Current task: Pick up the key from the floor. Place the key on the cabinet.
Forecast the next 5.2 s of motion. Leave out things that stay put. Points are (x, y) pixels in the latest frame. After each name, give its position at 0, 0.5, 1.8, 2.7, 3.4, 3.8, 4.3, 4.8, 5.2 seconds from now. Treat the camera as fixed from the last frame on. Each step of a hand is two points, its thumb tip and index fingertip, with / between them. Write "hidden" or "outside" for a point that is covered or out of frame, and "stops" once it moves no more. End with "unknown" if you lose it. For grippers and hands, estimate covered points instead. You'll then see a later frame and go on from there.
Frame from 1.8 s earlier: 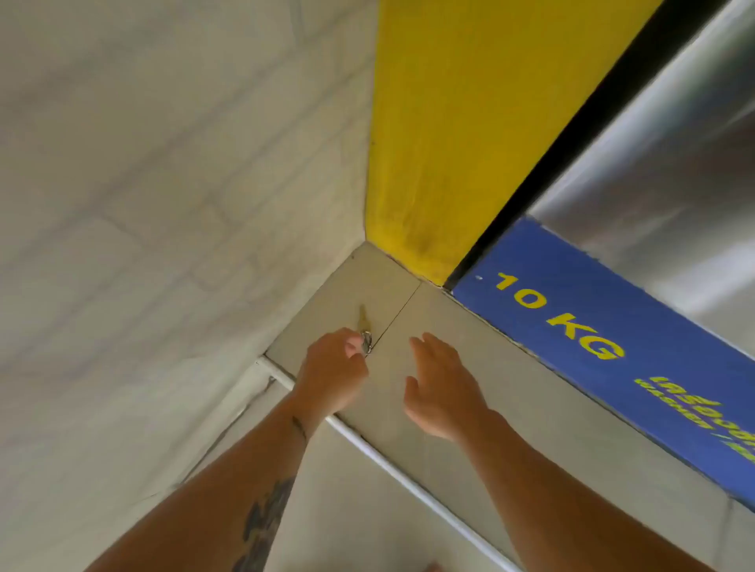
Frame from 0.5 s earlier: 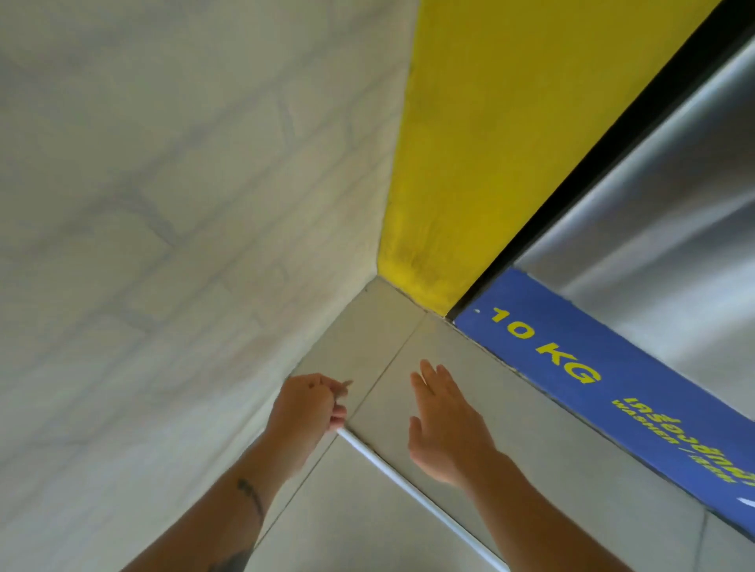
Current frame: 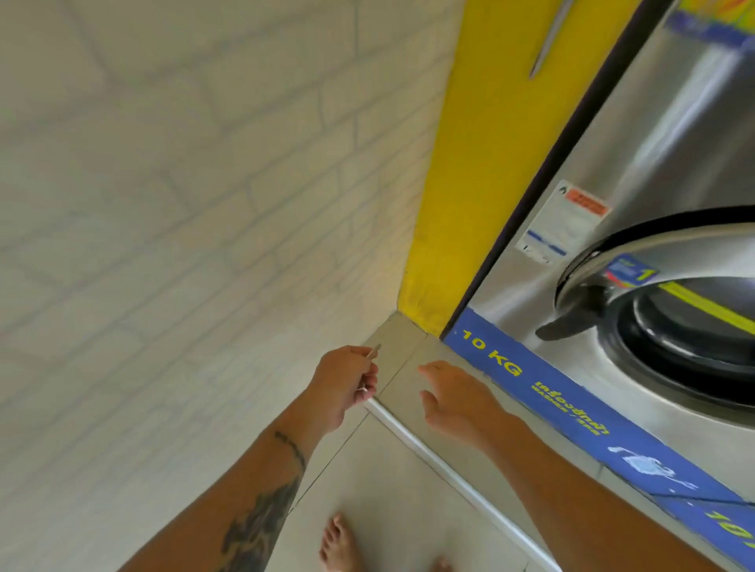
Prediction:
metal key on a ring: (369, 363) outside hidden hidden hidden hidden hidden hidden hidden
left hand: (364, 377)/(377, 359) outside unknown
right hand: (425, 387)/(420, 364) (513, 551)/(484, 502) unknown

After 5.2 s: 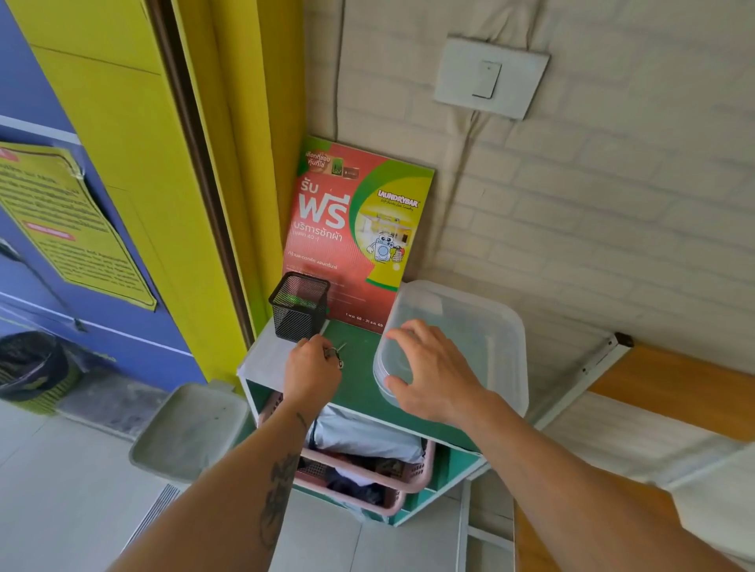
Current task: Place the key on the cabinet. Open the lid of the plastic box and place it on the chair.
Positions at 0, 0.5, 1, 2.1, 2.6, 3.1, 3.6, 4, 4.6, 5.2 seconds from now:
clear plastic lid: (454, 344) (454, 344) (454, 344) (462, 336) (458, 347) (460, 340) (454, 346) (469, 344) (612, 408) (635, 515)
left hand: (328, 355)/(330, 346) (350, 362)/(355, 356) (370, 379)/(379, 361) (370, 383)/(378, 366) (367, 360)/(376, 345) (401, 339)/(396, 325) (401, 347)/(399, 314) (419, 333)/(417, 304) (584, 406)/(574, 362) (615, 510)/(609, 474)
right hand: (387, 376)/(391, 336) (389, 387)/(396, 334) (390, 392)/(401, 328) (407, 362)/(416, 330) (412, 389)/(415, 350) (465, 365)/(471, 328) (506, 364)/(512, 338) (526, 358)/(540, 327) (695, 441)/(716, 399) (697, 542)/(714, 513)

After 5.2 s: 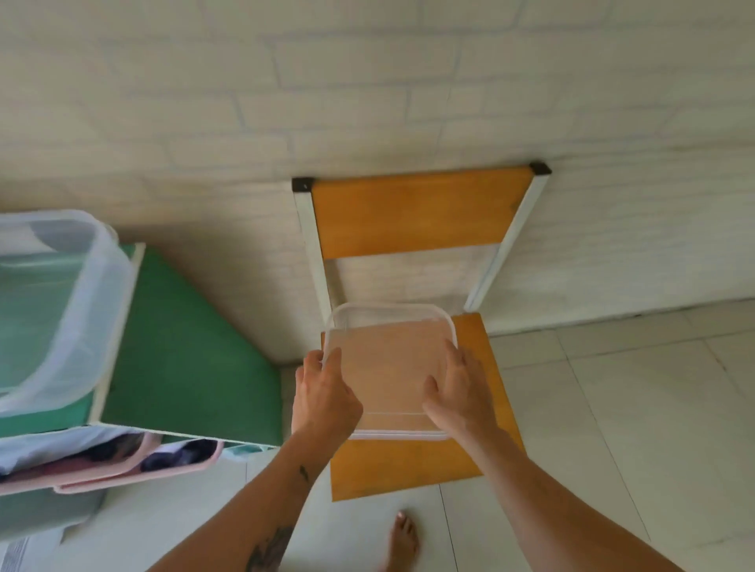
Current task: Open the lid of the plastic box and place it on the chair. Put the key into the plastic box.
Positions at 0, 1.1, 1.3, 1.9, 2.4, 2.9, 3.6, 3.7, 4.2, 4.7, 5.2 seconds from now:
left hand: (337, 385)/(336, 346) (343, 382)/(350, 359) (320, 372)/(338, 357) (97, 338)/(129, 309) outside outside outside outside outside outside outside
right hand: (429, 373)/(449, 335) (403, 380)/(412, 347) (392, 367)/(393, 335) (211, 303)/(217, 257) (4, 295)/(56, 239) (48, 299)/(69, 239) (62, 315)/(60, 245) (61, 316)/(61, 245) (66, 315)/(71, 248) (69, 315)/(76, 251) (59, 313)/(74, 251)

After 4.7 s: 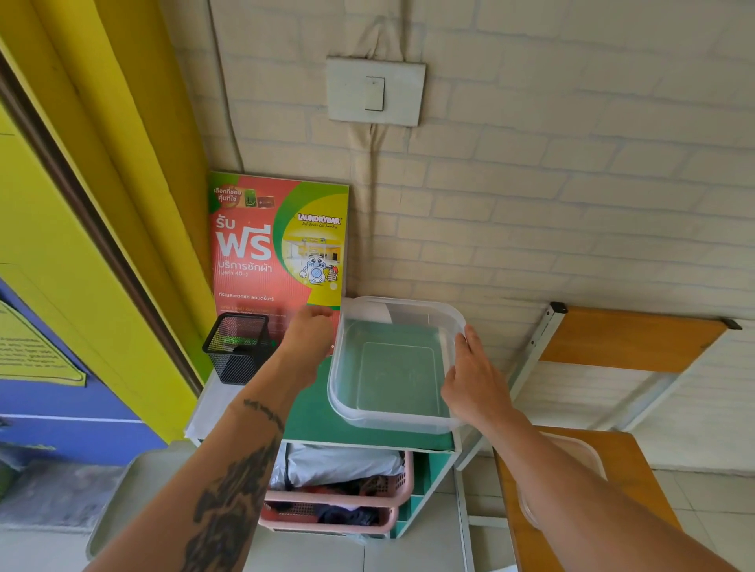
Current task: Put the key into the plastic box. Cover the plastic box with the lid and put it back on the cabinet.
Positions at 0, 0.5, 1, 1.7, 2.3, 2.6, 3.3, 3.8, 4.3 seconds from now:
metal key on a ring: hidden (391, 335) (405, 376) stops
clear plastic lid: (560, 475) (560, 475) (560, 475) (560, 475) (560, 475) (560, 475) (566, 482) (565, 484) (630, 454)
left hand: (326, 334)/(343, 317) (396, 345)/(395, 323) (382, 344)/(394, 329) (415, 335)/(435, 328) (595, 421)/(607, 416) (602, 460)/(600, 448) (546, 489)/(533, 456) (548, 490)/(538, 460) (610, 457)/(598, 426)
right hand: (453, 371)/(460, 331) (450, 369)/(459, 331) (449, 370)/(457, 332) (495, 364)/(500, 328) (670, 443)/(662, 413) (676, 487)/(661, 459) (598, 498)/(603, 469) (590, 498)/(598, 476) (673, 472)/(674, 447)

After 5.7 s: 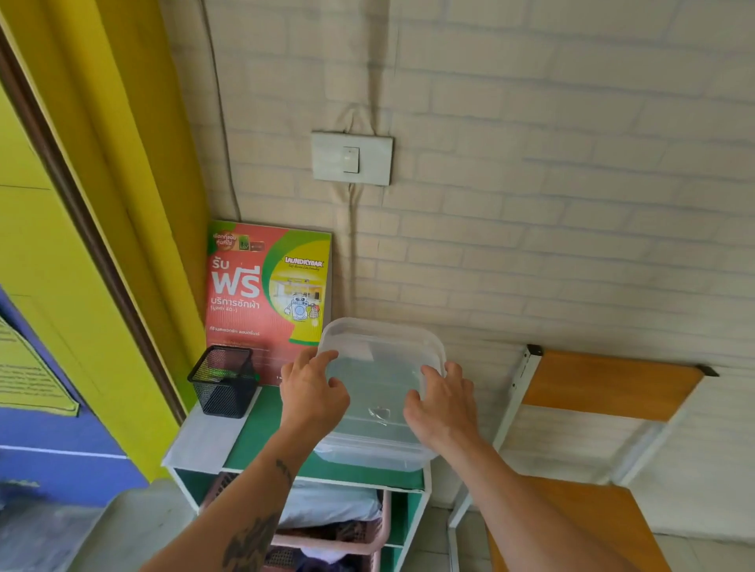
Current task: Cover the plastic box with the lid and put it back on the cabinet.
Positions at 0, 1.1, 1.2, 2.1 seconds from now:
left hand: (330, 381)/(333, 351) (367, 361)/(361, 329) (369, 367)/(360, 334) (368, 371)/(359, 338)
right hand: (414, 387)/(424, 366) (399, 371)/(413, 341) (397, 377)/(412, 346) (395, 382)/(411, 347)

